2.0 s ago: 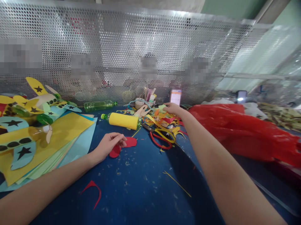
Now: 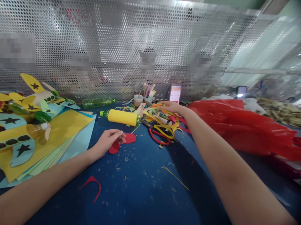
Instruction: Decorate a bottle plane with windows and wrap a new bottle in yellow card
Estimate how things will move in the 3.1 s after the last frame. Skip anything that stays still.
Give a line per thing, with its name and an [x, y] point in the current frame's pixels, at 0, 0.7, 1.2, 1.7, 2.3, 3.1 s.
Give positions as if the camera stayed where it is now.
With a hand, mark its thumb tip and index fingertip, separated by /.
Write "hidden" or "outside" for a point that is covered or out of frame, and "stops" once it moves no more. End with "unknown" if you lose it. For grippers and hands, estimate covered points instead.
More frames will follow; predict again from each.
orange card piece: hidden hidden hidden [148, 117] [147, 115] [136, 143]
bunch of coloured paper scraps: [163, 118] [164, 124] stops
right hand: [159, 106]/[158, 101] [160, 117]/[158, 116] [156, 113]/[154, 113] [153, 116]/[153, 117] [153, 116]/[153, 114] [132, 130]/[132, 135]

